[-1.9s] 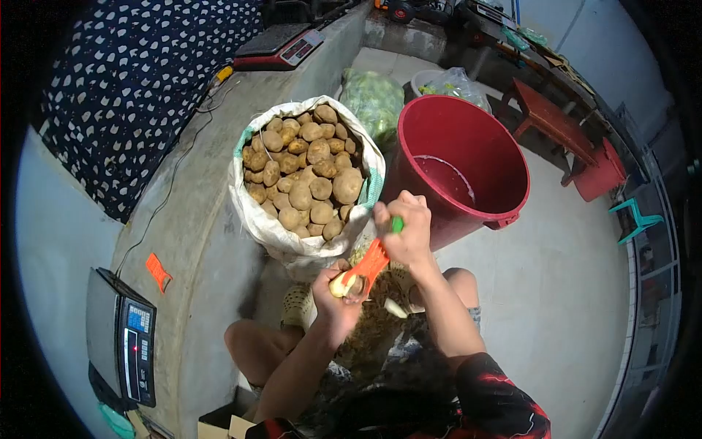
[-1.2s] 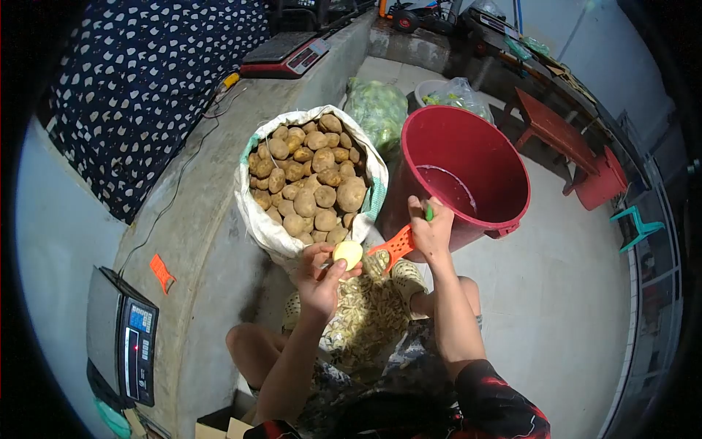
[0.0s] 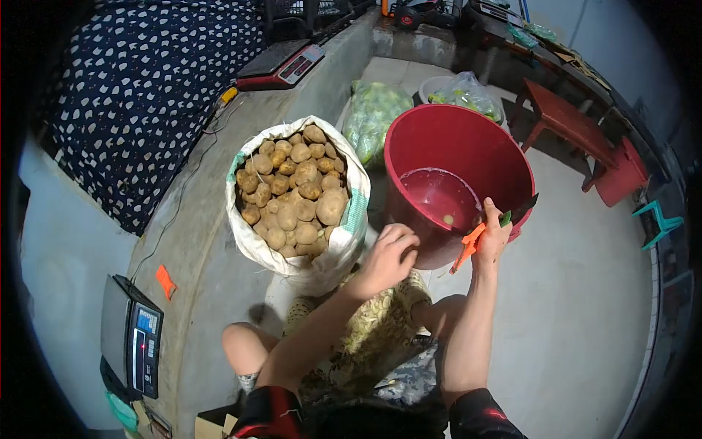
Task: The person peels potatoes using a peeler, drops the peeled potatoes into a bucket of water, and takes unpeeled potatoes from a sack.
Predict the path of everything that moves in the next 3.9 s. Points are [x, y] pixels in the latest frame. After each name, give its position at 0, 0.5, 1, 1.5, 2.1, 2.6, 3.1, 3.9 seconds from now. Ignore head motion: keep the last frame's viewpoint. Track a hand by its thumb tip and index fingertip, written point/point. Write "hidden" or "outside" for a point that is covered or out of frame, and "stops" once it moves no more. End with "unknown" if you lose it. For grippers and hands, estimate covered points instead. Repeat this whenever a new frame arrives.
orange peeler: [469, 244] [420, 254] [363, 268] [349, 278] [364, 264] [350, 281] [368, 259] [355, 276]
green-handled knife: [508, 217] [454, 219] [390, 232] [367, 237] [384, 224] [370, 237] [387, 220] [374, 231]
round potato: [275, 238] [277, 237] [326, 276] [326, 286] [319, 291] [326, 295] [319, 303] [321, 292]
left hand: [414, 253]/[416, 244] [285, 240]/[271, 221] [331, 293]/[333, 260] [332, 301]/[325, 270] [313, 308]/[317, 276] [327, 315]/[324, 277] [316, 318]/[319, 279] [319, 313]/[320, 275]
right hand: [490, 200]/[486, 223] [433, 206]/[437, 230] [368, 222]/[377, 244] [353, 237]/[364, 241] [369, 225]/[379, 234] [351, 229]/[367, 238] [370, 220]/[379, 235] [357, 231]/[368, 239]

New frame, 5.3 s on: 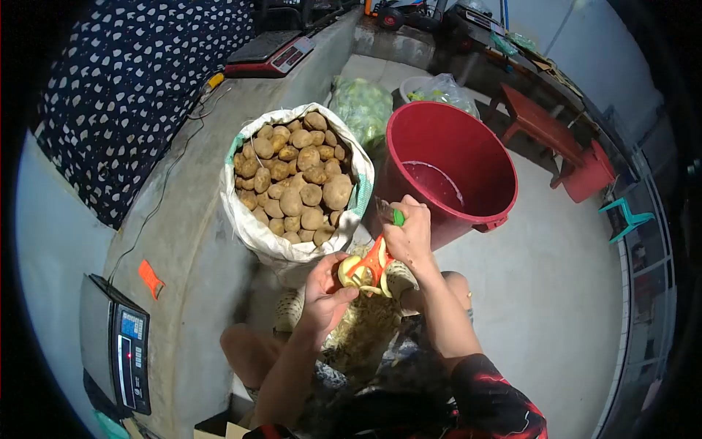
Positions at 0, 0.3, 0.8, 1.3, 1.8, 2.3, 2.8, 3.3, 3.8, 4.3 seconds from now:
orange peeler: [373, 262] [374, 261] [379, 247] [381, 251] [377, 260] [385, 239] [386, 241] [376, 256] [377, 260] [379, 250]
green-handled knife: [396, 216] [396, 217] [398, 206] [399, 210] [397, 214] [406, 205] [411, 202] [398, 209] [396, 211] [401, 205]
left hand: [355, 290]/[349, 255] [353, 290]/[347, 256] [355, 292]/[354, 256] [347, 288]/[349, 256] [352, 289]/[349, 255] [342, 286]/[345, 255] [333, 274]/[344, 246] [357, 287]/[346, 255] [352, 289]/[345, 260] [340, 283]/[346, 260]
right hand: [381, 216]/[391, 220] [380, 208]/[394, 222] [382, 208]/[391, 214] [381, 214]/[386, 223] [381, 209]/[394, 216] [388, 206]/[394, 219] [391, 199]/[400, 217] [379, 209]/[386, 216] stops

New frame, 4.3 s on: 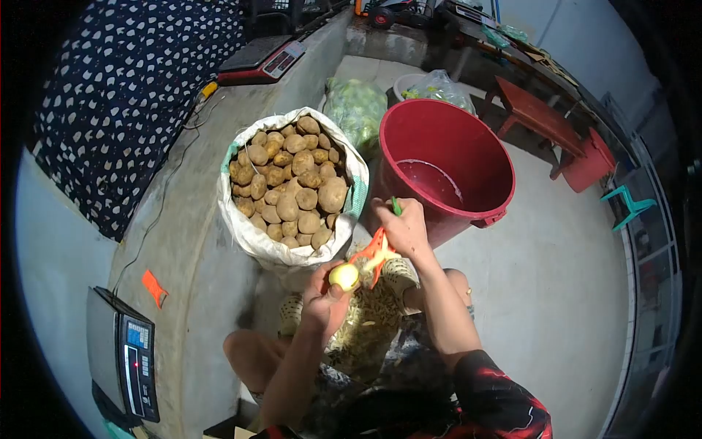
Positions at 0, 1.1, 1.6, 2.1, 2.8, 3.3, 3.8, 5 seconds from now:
orange peeler: [374, 251] [377, 246] [367, 257] [371, 258] [382, 242] [377, 261] [383, 244] [479, 306]
green-handled knife: [395, 205] [399, 205] [383, 209] [392, 212] [408, 200] [390, 211] [406, 202] [490, 264]
round potato: [343, 277] [325, 271] [341, 275] [342, 274] [347, 281] [355, 281] [348, 281] [333, 269]
left hand: [335, 285]/[342, 262] [321, 277]/[325, 251] [341, 287]/[333, 259] [329, 281]/[340, 261] [338, 289]/[342, 265] [351, 292]/[348, 266] [332, 285]/[348, 267] [313, 268]/[330, 259]
right hand: [377, 209]/[388, 221] [382, 201]/[397, 216] [365, 208]/[380, 224] [372, 209]/[384, 218] [386, 194]/[394, 211] [374, 212]/[382, 218] [384, 198]/[394, 213] [474, 257]/[478, 281]

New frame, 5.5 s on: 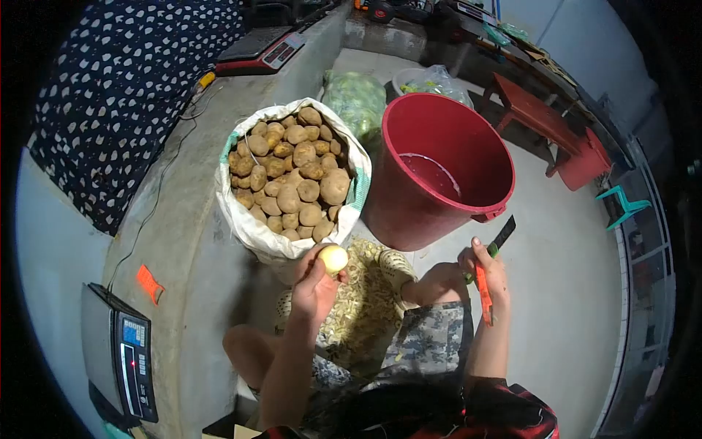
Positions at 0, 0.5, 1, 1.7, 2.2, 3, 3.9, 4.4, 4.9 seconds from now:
orange peeler: [484, 294] [421, 272] [470, 249] [439, 256] [401, 263] [367, 237] [371, 241] [374, 230] [379, 235]
green-handled knife: [495, 246] [424, 226] [472, 211] [440, 213] [404, 220] [381, 202] [382, 196] [387, 192] [395, 191]
round potato: [332, 259] [365, 250] [429, 175] hidden hidden hidden hidden hidden hidden
oval potato: hidden hidden hidden hidden [257, 179] [345, 255] [360, 263] [356, 269] [352, 264]
left hand: [318, 259]/[331, 245] [364, 256]/[360, 238] [433, 181]/[429, 165] [265, 176]/[257, 162] [268, 178]/[260, 169] [352, 273]/[339, 239] [363, 280]/[353, 248] [357, 287]/[353, 248] [352, 281]/[346, 244]
right hand: [474, 238]/[472, 264] [402, 221]/[409, 241] [458, 203]/[454, 233] [418, 210]/[420, 222] [383, 220]/[395, 241] [371, 209]/[376, 205] [372, 193]/[381, 202] [377, 190]/[385, 202] [380, 190]/[387, 207]

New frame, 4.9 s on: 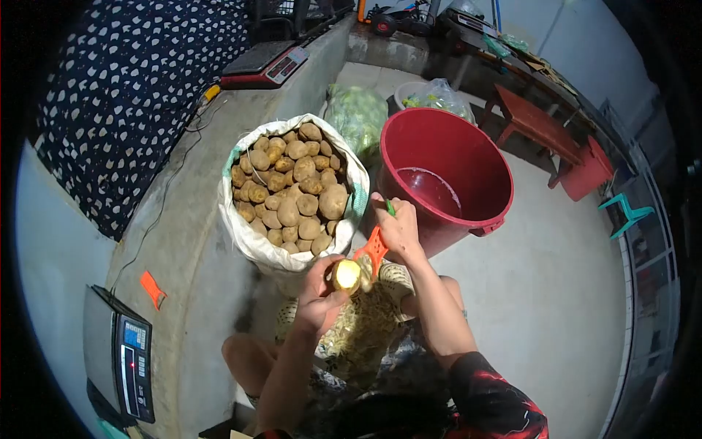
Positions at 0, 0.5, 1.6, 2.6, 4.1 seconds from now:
orange peeler: [374, 249] [365, 268] [375, 249] [374, 248] [384, 246]
green-handled knife: [389, 206] [381, 221] [392, 209] [389, 209] [396, 206]
right hand: [375, 205]/[383, 222] [369, 219]/[375, 225] [376, 208]/[381, 222] [378, 213]/[387, 220] [383, 203]/[394, 216]

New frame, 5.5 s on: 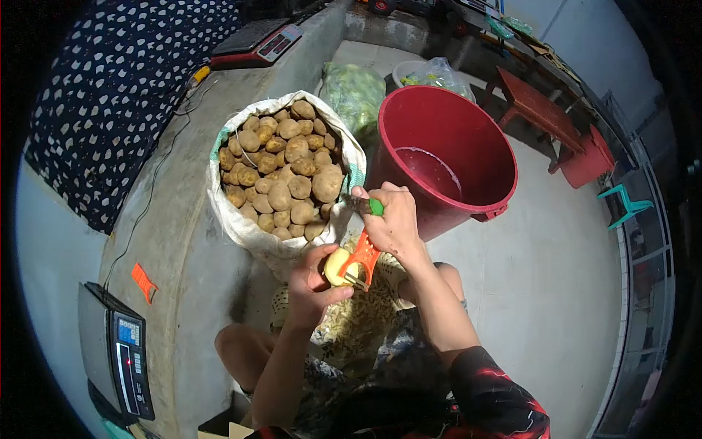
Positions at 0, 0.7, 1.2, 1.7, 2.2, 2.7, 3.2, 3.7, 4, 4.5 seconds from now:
orange peeler: [362, 258] [368, 259] [374, 234] [375, 245] [368, 263] [376, 238] [368, 248] [375, 243] [380, 228] [375, 252]
green-handled knife: [373, 206] [382, 208] [386, 189] [391, 194] [386, 212] [398, 191] [389, 197] [397, 195] [402, 187] [404, 202]
left hand: [349, 289]/[334, 246] [346, 295]/[340, 248] [342, 299]/[341, 253] [340, 302]/[339, 253] [347, 302]/[340, 251] [346, 292]/[334, 246] [351, 291]/[334, 245] [347, 306]/[344, 252] [339, 303]/[337, 253] [347, 305]/[338, 252]
right hand: [362, 201]/[371, 208] [370, 195]/[381, 207] [375, 184]/[384, 201] [378, 197]/[382, 209] [374, 204]/[376, 207] [379, 178]/[391, 207] [368, 185]/[381, 208] [384, 199]/[385, 204] [387, 188]/[387, 191] [385, 201]/[385, 198]

